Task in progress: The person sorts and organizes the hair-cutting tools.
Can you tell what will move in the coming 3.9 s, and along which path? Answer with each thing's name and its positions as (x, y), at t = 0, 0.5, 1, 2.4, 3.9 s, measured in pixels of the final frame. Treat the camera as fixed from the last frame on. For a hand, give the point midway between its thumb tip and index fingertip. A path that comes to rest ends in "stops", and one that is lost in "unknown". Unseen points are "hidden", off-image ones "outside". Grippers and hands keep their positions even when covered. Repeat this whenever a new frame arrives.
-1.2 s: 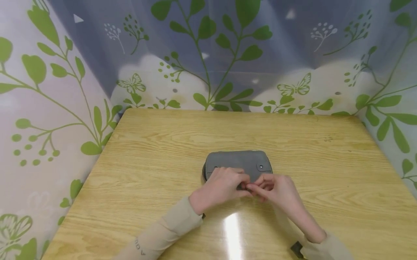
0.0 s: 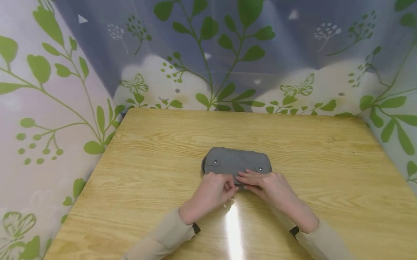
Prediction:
left hand: (234, 187) (221, 188) (209, 187) (201, 175) (205, 171)
right hand: (239, 180) (242, 182) (244, 182) (245, 184) (209, 178)

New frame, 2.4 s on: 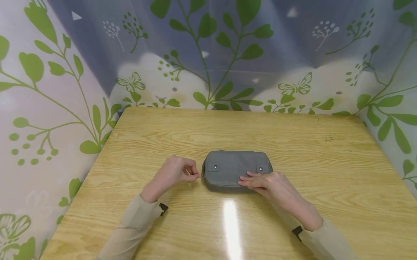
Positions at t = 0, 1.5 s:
right hand: (243, 183) (207, 178)

